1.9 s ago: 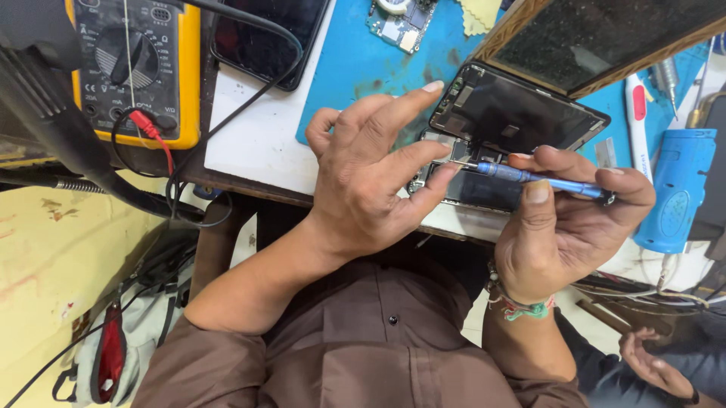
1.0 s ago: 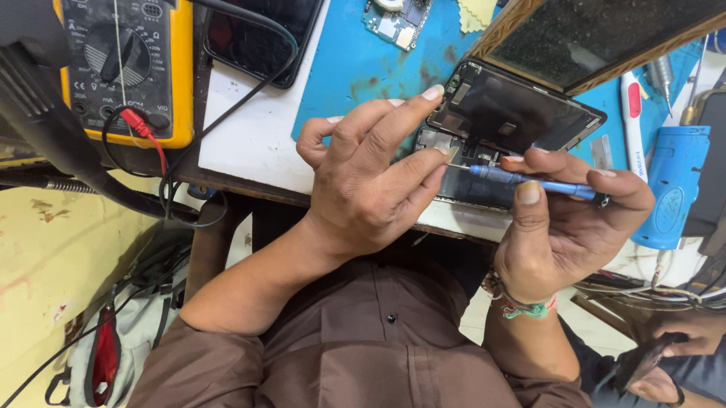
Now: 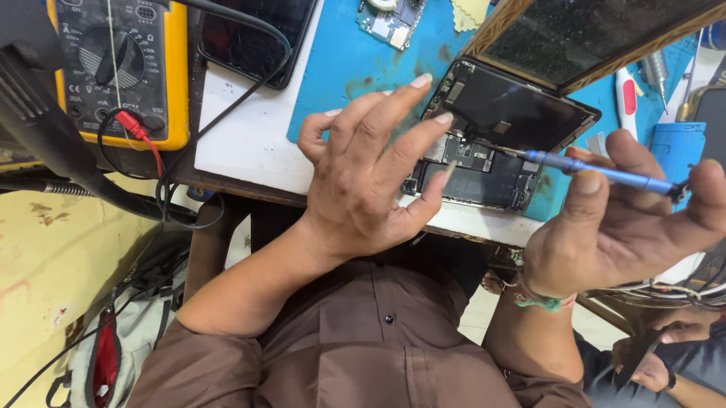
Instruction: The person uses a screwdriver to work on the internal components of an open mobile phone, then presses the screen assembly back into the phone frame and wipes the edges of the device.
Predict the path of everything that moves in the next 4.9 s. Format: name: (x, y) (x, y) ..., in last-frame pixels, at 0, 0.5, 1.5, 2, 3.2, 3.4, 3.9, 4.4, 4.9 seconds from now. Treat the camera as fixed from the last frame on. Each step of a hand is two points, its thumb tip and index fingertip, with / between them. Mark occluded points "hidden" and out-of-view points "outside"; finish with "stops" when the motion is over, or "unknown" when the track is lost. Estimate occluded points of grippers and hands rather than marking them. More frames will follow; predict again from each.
blue precision screwdriver: (584, 169) (648, 190) (577, 125) (566, 129) (568, 137) (561, 141) (564, 137) (566, 137) (586, 145)
black phone screen assembly: (510, 109) (519, 109) (493, 163) (490, 162) (489, 166) stops
left hand: (441, 169)/(445, 113) (472, 116)/(462, 27) (431, 180)/(447, 182) (431, 180)/(439, 180) (429, 182)/(437, 184) (429, 182)/(437, 184) (429, 183)/(437, 187) (429, 185)/(437, 189) (460, 181)/(460, 158)
right hand: (589, 168)/(689, 177) (665, 196)/(719, 198) (578, 128)/(658, 109) (568, 129)/(641, 112) (568, 145)/(644, 129) (566, 145)/(641, 134) (571, 145)/(649, 132) (578, 140)/(661, 134) (595, 146)/(685, 148)

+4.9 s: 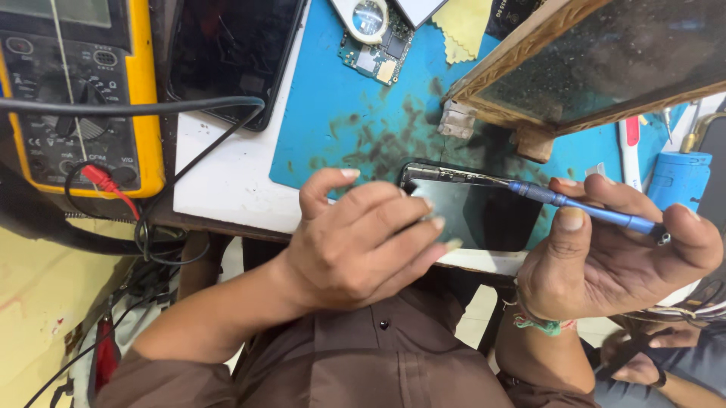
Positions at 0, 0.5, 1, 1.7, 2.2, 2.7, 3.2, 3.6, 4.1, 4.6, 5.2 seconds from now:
blue precision screwdriver: (567, 203) (571, 219) (565, 220) (556, 224) (553, 223) (559, 223) (546, 203) (536, 202) (531, 201) (537, 214) (512, 217)
left hand: (434, 243)/(434, 221) (465, 207)/(460, 177) (465, 206)/(460, 185) (461, 212)/(462, 200) (453, 208)/(463, 197) (462, 214)/(470, 168) (468, 232)/(445, 184) (465, 239)/(440, 191) (463, 237)/(439, 190) (461, 238)/(440, 187) (460, 252)/(442, 188)
right hand: (576, 205)/(666, 219) (576, 223)/(673, 235) (573, 220)/(661, 235) (560, 227)/(651, 238) (554, 224)/(641, 233) (558, 223)/(651, 236) (550, 207)/(657, 213) (538, 209)/(638, 208) (532, 210)/(626, 206) (498, 196)/(559, 191) (505, 215)/(521, 196)

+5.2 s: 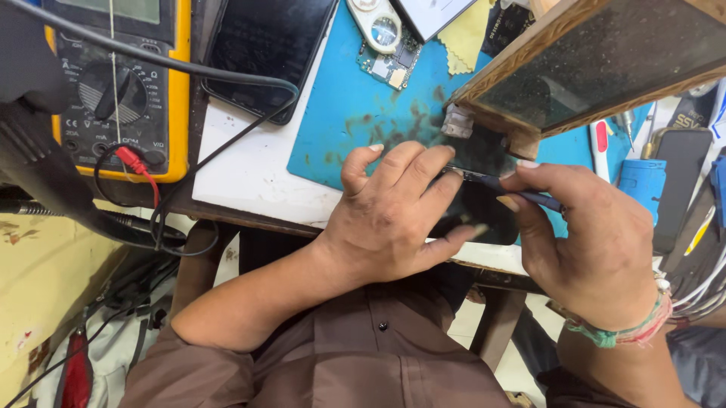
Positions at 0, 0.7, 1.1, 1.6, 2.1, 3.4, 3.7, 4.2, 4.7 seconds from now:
blue precision screwdriver: (518, 192) (530, 192) (532, 192) (556, 195) (542, 216) (540, 221) (540, 221) (539, 221) (533, 230)
left hand: (470, 232)/(453, 174) (467, 243)/(457, 186) (468, 245)/(451, 194) (470, 229)/(457, 175) (458, 208)/(456, 196) (454, 207)/(453, 201) (454, 208)/(452, 202) (455, 208)/(453, 202) (445, 205)/(448, 200)
right hand: (510, 194)/(527, 170) (515, 194)/(544, 177) (518, 193)/(551, 178) (557, 205)/(616, 191) (543, 216)/(604, 203) (539, 220)/(626, 223) (541, 221)/(625, 223) (540, 221)/(621, 223) (532, 240)/(646, 243)

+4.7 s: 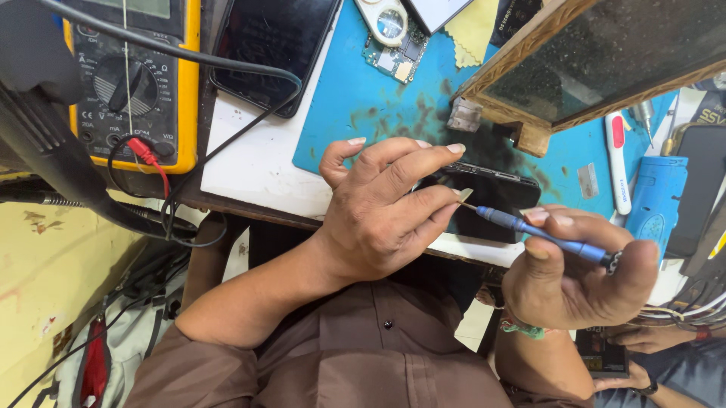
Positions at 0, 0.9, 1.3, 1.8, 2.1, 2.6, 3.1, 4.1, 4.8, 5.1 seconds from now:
blue precision screwdriver: (538, 232) (537, 232) (555, 194) (546, 176) (535, 171) (553, 172) stops
left hand: (446, 205)/(449, 199) (461, 214)/(451, 166) (465, 242)/(469, 157) (464, 231)/(465, 174) (464, 230)/(459, 180) (465, 229)/(455, 183) (466, 230)/(453, 185) (461, 232)/(452, 187) stops
right hand: (536, 242)/(656, 249) (541, 237)/(639, 256) (564, 202)/(651, 218) (548, 188)/(625, 187) (541, 182)/(616, 178) (566, 179)/(642, 183) (561, 178)/(635, 181) stops

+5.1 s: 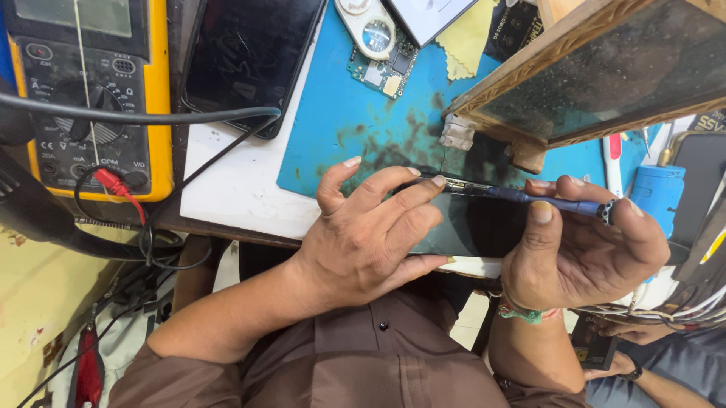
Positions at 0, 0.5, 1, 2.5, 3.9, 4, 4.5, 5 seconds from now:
blue precision screwdriver: (533, 199) (531, 201) (518, 209) (506, 206) (517, 218) (512, 220) (490, 261) (288, 245)
right hand: (546, 203)/(617, 213) (543, 206)/(614, 218) (510, 208)/(595, 227) (532, 211)/(592, 216) (513, 208)/(590, 227) (505, 205)/(578, 214) (479, 251)/(548, 269) (299, 247)/(320, 256)

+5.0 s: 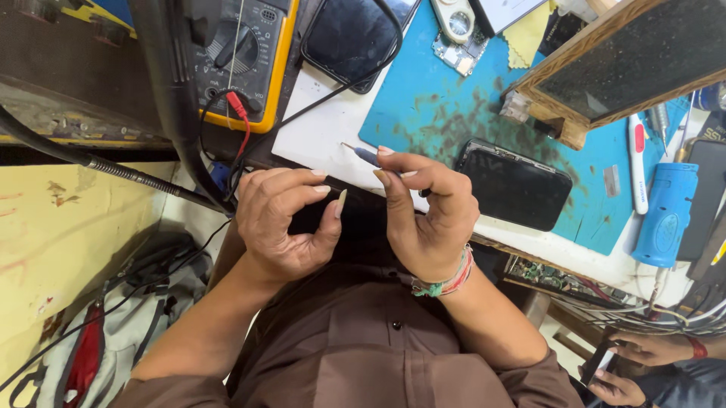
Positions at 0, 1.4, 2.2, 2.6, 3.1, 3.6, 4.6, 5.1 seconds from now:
blue precision screwdriver: (386, 167) (651, 242) (587, 208) (588, 208) (583, 208) (583, 209) (578, 216) (578, 214)
black phone screen assembly: (514, 188) (584, 146) (558, 134) stops
left hand: (339, 199)/(319, 189) (550, 147)/(553, 103) (513, 190)/(517, 183) (512, 189)/(518, 180) (513, 190)/(515, 183) (513, 188)/(516, 182) (509, 185)/(510, 178) (510, 184)/(511, 177)
right hand: (390, 175)/(417, 173) (680, 253)/outside (608, 209)/(661, 209) (608, 211)/(661, 211) (603, 210)/(655, 210) (599, 211)/(656, 214) (591, 224)/(674, 228) (592, 222)/(671, 224)

